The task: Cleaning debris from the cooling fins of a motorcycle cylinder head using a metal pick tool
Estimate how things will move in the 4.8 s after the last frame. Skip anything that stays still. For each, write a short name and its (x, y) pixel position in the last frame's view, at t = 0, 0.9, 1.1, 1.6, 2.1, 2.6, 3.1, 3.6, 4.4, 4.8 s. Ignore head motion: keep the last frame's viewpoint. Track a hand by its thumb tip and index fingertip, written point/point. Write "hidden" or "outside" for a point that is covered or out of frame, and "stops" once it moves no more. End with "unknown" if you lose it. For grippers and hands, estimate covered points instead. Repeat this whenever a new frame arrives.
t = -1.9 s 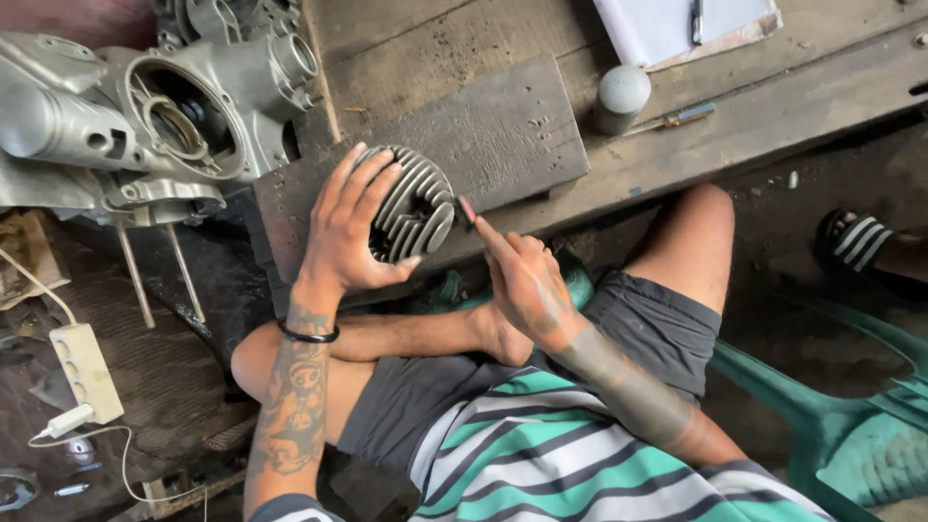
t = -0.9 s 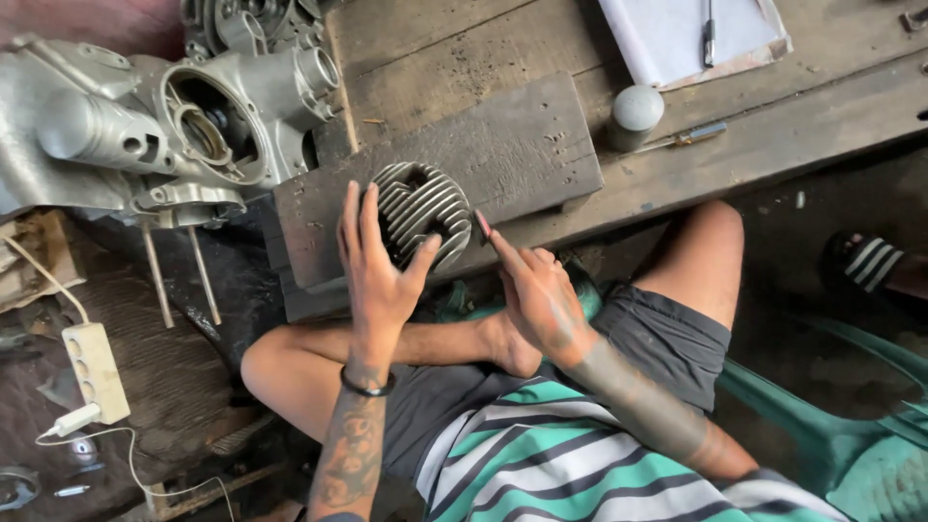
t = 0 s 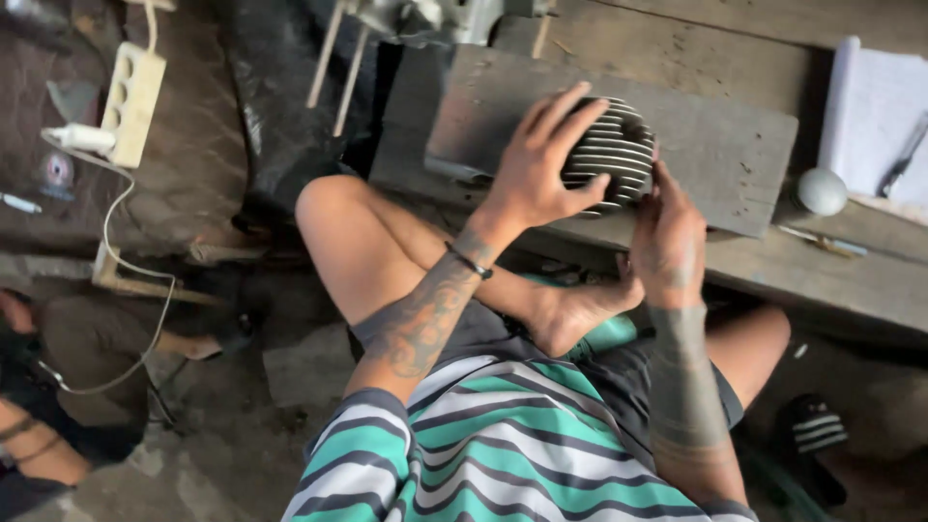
round black finned cylinder head: (600, 157) (591, 172) (597, 170) (583, 174) (589, 173) (587, 166) (590, 166) (583, 167) (591, 162) (591, 163)
red-handled brush: (660, 174) (648, 229) (656, 189) (647, 204) (634, 215) (639, 232) (647, 218) (665, 221) (672, 228) (888, 288)
left hand: (604, 176)/(604, 104) (589, 191)/(620, 126) (589, 194)/(624, 127) (565, 197)/(584, 129) (570, 194)/(575, 122) (562, 193)/(578, 122) (570, 188)/(582, 131) (562, 190)/(579, 135) (566, 182)/(585, 133) (568, 168)/(581, 133)
right hand: (654, 196)/(653, 162) (639, 251)/(649, 214) (635, 217)/(644, 177) (619, 240)/(635, 194) (611, 243)/(619, 202) (615, 270)/(634, 219) (623, 256)/(629, 217) (643, 255)/(646, 222) (656, 260)/(652, 229) (855, 306)/(878, 297)

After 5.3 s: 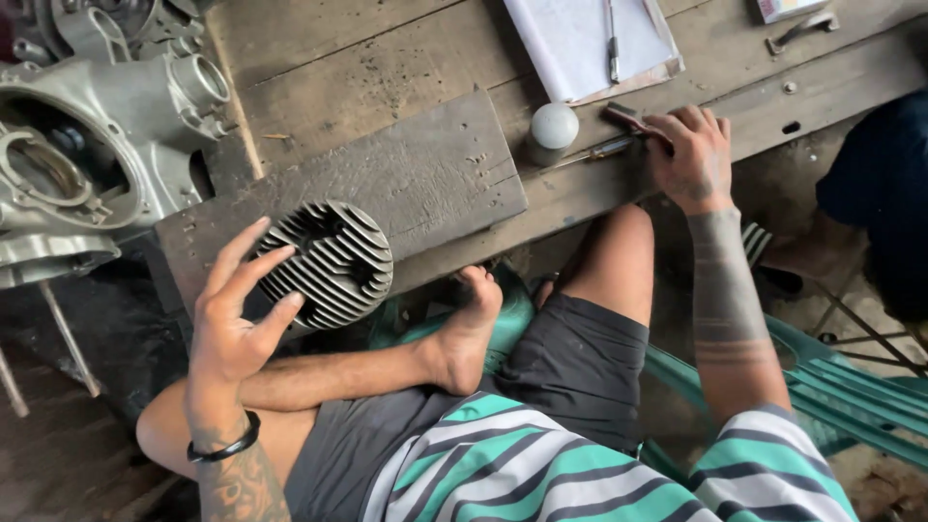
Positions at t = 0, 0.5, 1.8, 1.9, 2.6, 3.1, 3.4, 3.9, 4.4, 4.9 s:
round black finned cylinder head: (325, 264) (332, 252) (313, 249) stops
thin metal pick (small screwdriver): (592, 154) (597, 166) (418, 278) (417, 278) (407, 277) (408, 279) (412, 275) (412, 275) (406, 274) (415, 292)
left hand: (298, 295)/(291, 249) (377, 258)/(330, 197) (401, 271)/(315, 227) (402, 271)/(314, 227) (404, 285)/(316, 224) (404, 290)/(320, 226) stops
right hand: (648, 143)/(646, 124) (608, 182)/(604, 166) (443, 312)/(428, 278) (441, 314)/(427, 280) (434, 324)/(417, 281) (436, 327)/(419, 281) (442, 322)/(422, 279) (440, 322)/(419, 280) (432, 319)/(415, 277) (443, 335)/(425, 295)

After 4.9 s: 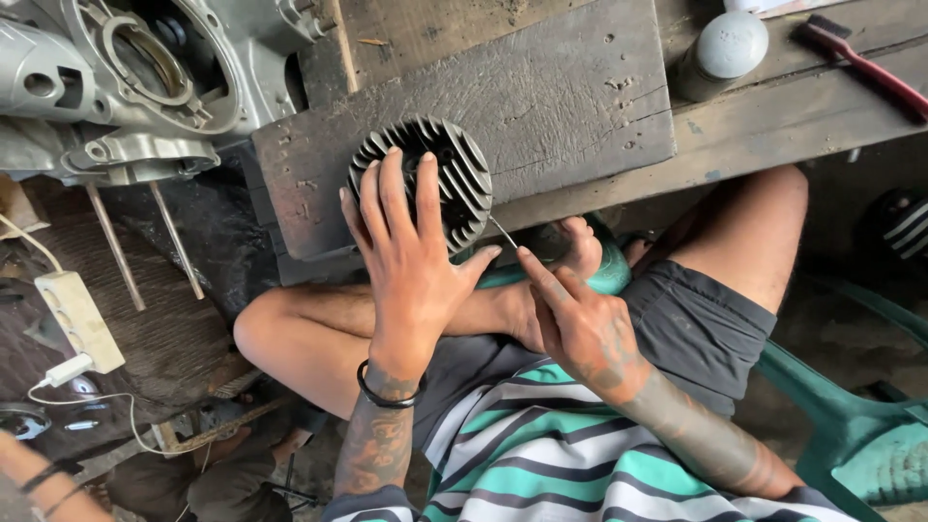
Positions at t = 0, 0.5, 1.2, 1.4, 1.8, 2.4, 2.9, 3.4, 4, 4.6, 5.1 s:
thin metal pick (small screwdriver): (516, 246) (516, 237) (535, 237) (523, 243) (522, 244) (526, 254) (510, 242) (511, 252) stops
right hand: (538, 297)/(526, 251) (543, 278)/(525, 241) (554, 279)/(544, 242) (548, 282)/(535, 245) (548, 282)/(534, 245) (554, 284)/(534, 253) (537, 275)/(520, 243) (536, 290)/(518, 256) (540, 292)/(522, 260) (537, 285)/(515, 254) (540, 286)/(516, 254)

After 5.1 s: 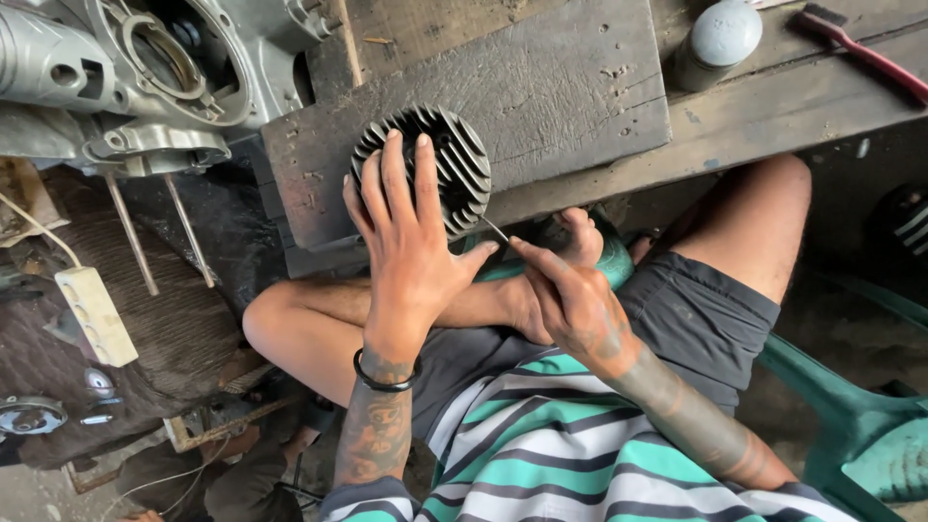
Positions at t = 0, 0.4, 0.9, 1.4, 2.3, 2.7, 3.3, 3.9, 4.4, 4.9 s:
left hand: (495, 244)/(423, 142) (495, 244)/(421, 140) (466, 236)/(425, 141) stops
right hand: (539, 274)/(515, 243) (537, 289)/(521, 255) (531, 293)/(517, 254) (532, 296)/(513, 248) (534, 292)/(516, 251) stops

